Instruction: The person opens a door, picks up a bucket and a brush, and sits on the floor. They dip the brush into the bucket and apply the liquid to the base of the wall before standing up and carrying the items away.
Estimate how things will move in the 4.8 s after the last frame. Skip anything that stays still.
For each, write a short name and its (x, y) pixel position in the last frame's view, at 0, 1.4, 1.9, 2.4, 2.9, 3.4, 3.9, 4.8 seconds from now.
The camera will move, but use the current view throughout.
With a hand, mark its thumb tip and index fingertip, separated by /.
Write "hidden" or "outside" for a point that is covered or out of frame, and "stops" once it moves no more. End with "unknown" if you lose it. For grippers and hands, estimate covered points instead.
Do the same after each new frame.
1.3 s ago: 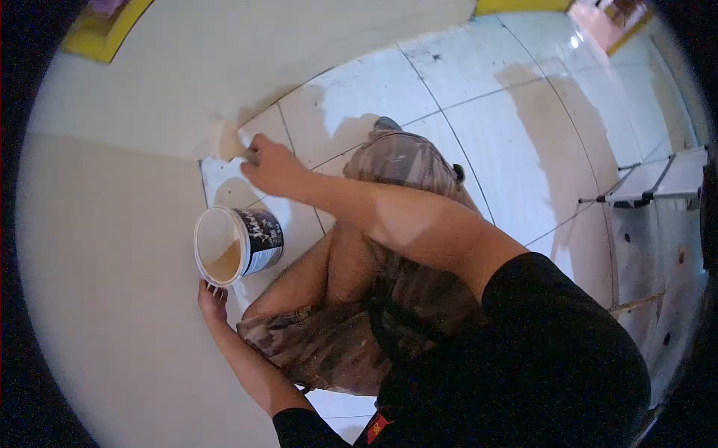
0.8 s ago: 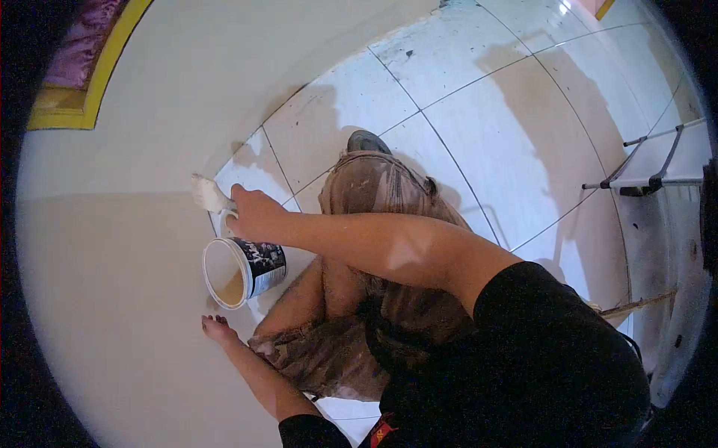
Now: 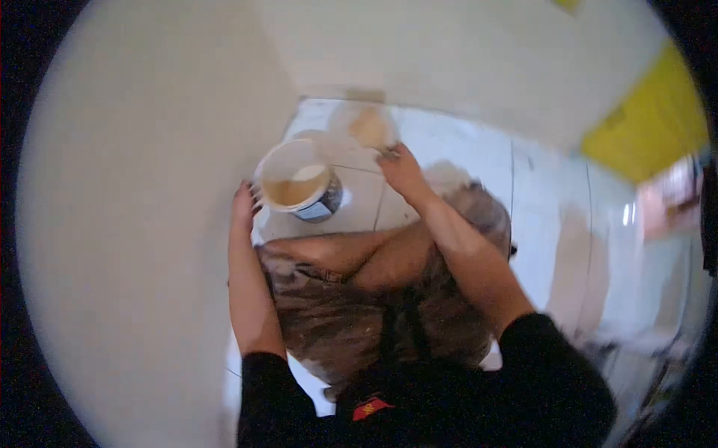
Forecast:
black-labeled white paint bucket: (298, 181) (298, 181) (372, 177) (366, 147) (371, 169) (389, 166) (426, 123) hidden
paintbrush: (374, 133) (375, 136) (386, 109) (322, 29) outside outside (464, 40) hidden
left hand: (243, 179)/(252, 181) (362, 166)/(356, 169) (347, 250)/(346, 233) (247, 335)/(243, 328) (253, 332)/(238, 330) (292, 309)/(292, 310) (313, 268)/(311, 270) (496, 76)/(477, 69)
right hand: (377, 159)/(388, 150) (378, 156)/(369, 165) (373, 125)/(373, 134) (317, 66)/(339, 85) outside (389, 38)/(411, 67) (455, 67)/(462, 77) unknown

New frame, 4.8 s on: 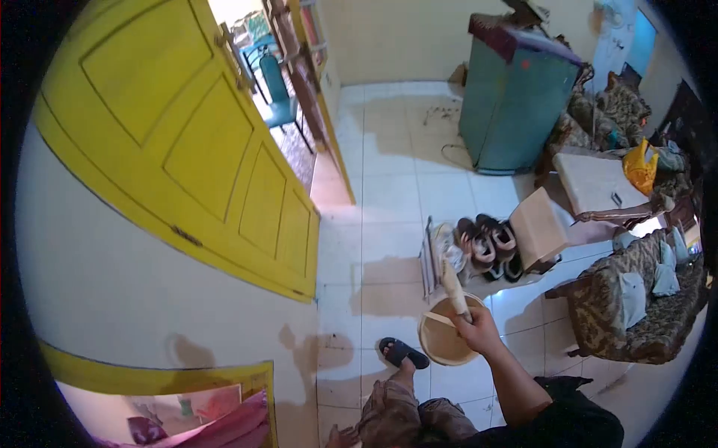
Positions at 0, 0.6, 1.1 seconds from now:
black-labeled white paint bucket: (450, 332) (520, 277) (461, 178)
paintbrush: (454, 291) (569, 228) (496, 131)
left hand: (357, 424)/(356, 427) (384, 267)/(382, 272) (310, 248)/(307, 255)
right hand: (450, 317)/(451, 321) (552, 250)/(550, 266) (484, 137)/(482, 148)

